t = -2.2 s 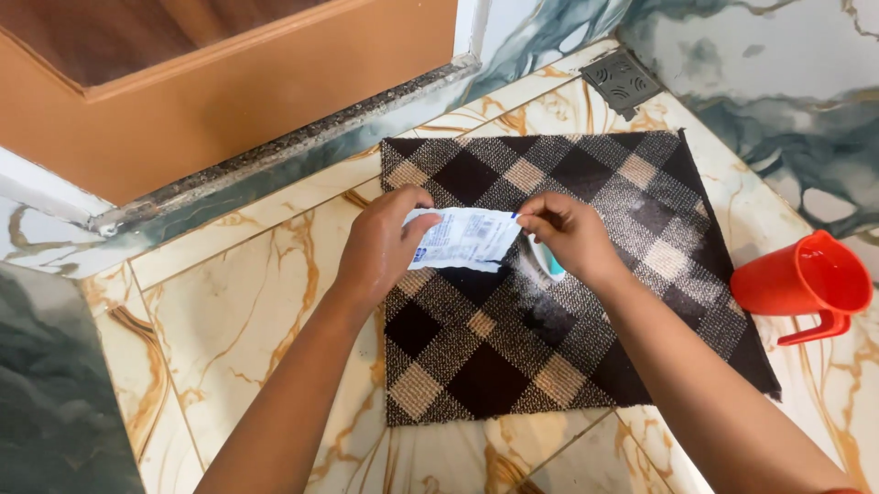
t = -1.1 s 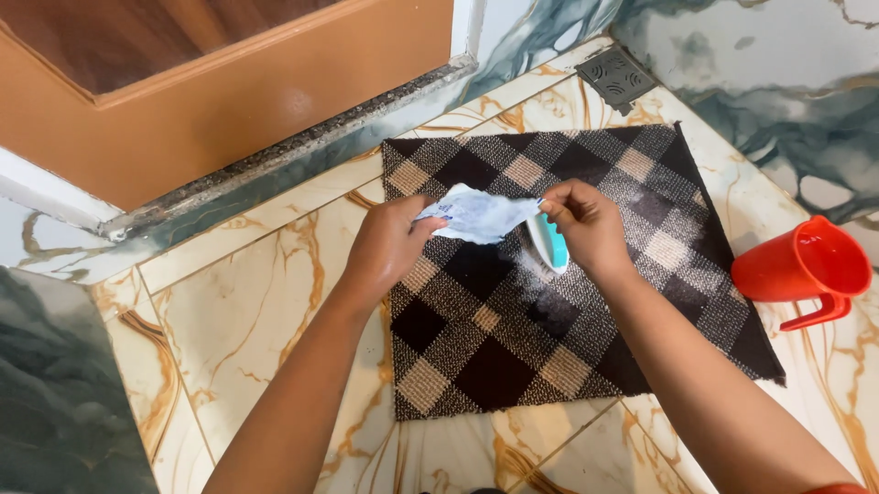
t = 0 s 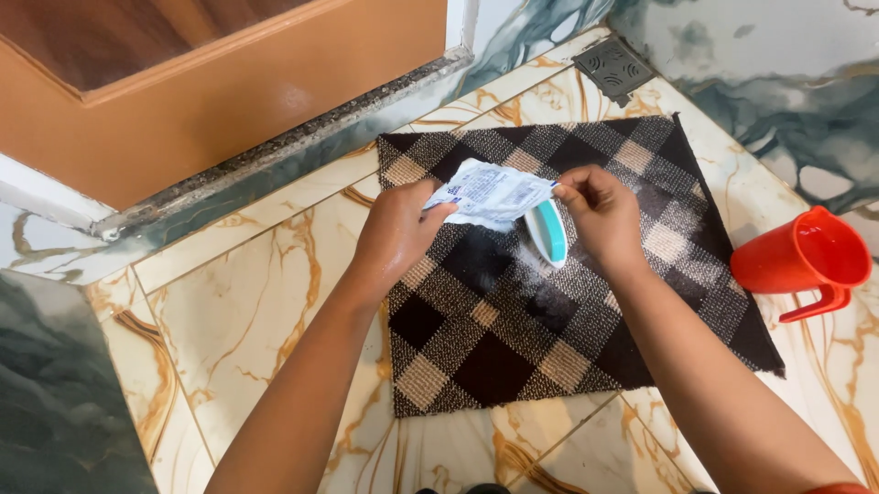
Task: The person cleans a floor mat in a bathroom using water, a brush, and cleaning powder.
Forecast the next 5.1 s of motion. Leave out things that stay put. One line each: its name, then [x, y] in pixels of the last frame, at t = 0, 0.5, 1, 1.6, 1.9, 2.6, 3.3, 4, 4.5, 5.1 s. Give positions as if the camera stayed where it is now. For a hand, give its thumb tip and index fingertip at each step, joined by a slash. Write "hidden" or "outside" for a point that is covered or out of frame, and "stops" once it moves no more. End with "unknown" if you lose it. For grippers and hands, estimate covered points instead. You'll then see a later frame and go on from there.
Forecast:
white and blue cleaning powder packet: [490, 193] [481, 202] [477, 199] [450, 208] [452, 208] [311, 168] [301, 168] stops
white and teal scrub brush: [547, 231] [547, 231] [547, 231] [547, 231] [547, 231] [547, 231] [547, 231] [483, 223] [475, 272] [521, 262]
left hand: [454, 206]/[440, 198] [452, 214]/[438, 206] [444, 213]/[440, 200] [420, 223]/[418, 219] [425, 223]/[423, 210] [309, 198]/[310, 200] [307, 223]/[288, 209] [427, 397]/[405, 349] [421, 400]/[400, 353] [419, 387]/[413, 379]
right hand: [554, 193]/[556, 192] [553, 192]/[556, 189] [547, 190]/[553, 185] [517, 180]/[522, 172] [514, 184]/[518, 176] [509, 301]/[503, 289] [524, 320]/[520, 302] [486, 252]/[489, 203] [489, 282]/[480, 234] [526, 291]/[513, 244]

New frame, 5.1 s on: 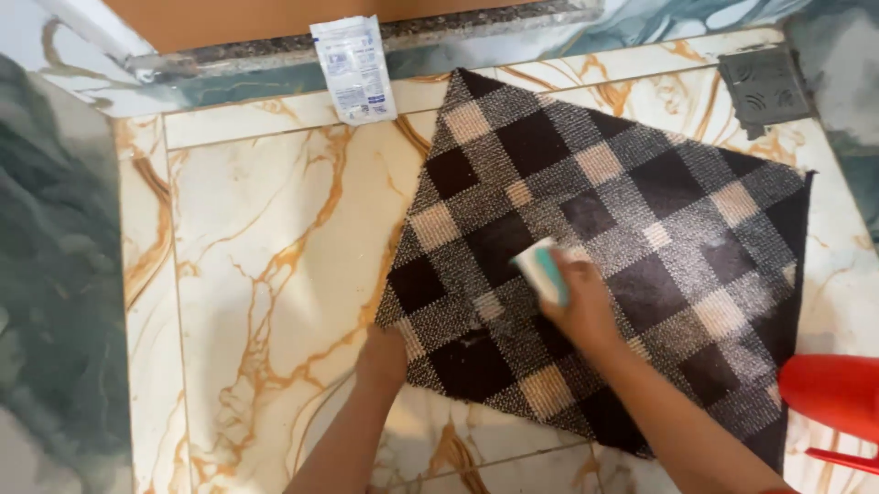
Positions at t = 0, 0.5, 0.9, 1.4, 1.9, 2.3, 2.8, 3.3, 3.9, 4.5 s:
white and teal scrub brush: [544, 273] [516, 322] [475, 334] [461, 339] [454, 324] [517, 291] [479, 281] [451, 288] [465, 265] [561, 224]
left hand: [392, 345]/[389, 335] [397, 356]/[394, 346] [404, 358]/[398, 343] [402, 368]/[390, 342] [398, 359]/[390, 340] [402, 364]/[394, 340] [399, 354]/[392, 343] stops
right hand: [535, 305]/[544, 251] [513, 350]/[521, 297] [486, 362]/[496, 310] [465, 372]/[479, 315] [470, 355]/[465, 305] [508, 314]/[544, 270] [490, 308]/[502, 255] [468, 305]/[465, 250] [475, 291]/[469, 239] [539, 256]/[566, 204]

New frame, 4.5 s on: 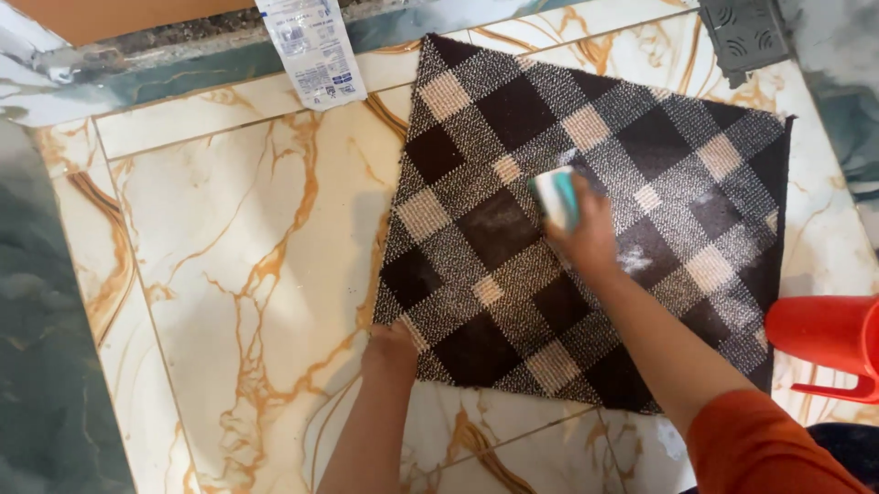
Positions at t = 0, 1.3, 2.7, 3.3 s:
white and teal scrub brush: [556, 200] [613, 284] [651, 320] [651, 320]
left hand: [399, 343]/[392, 337] [388, 353]/[375, 338] [726, 227]/[739, 232] [710, 251]/[713, 242]
right hand: [537, 236]/[561, 180] [623, 320]/[617, 262] outside outside/[876, 256]

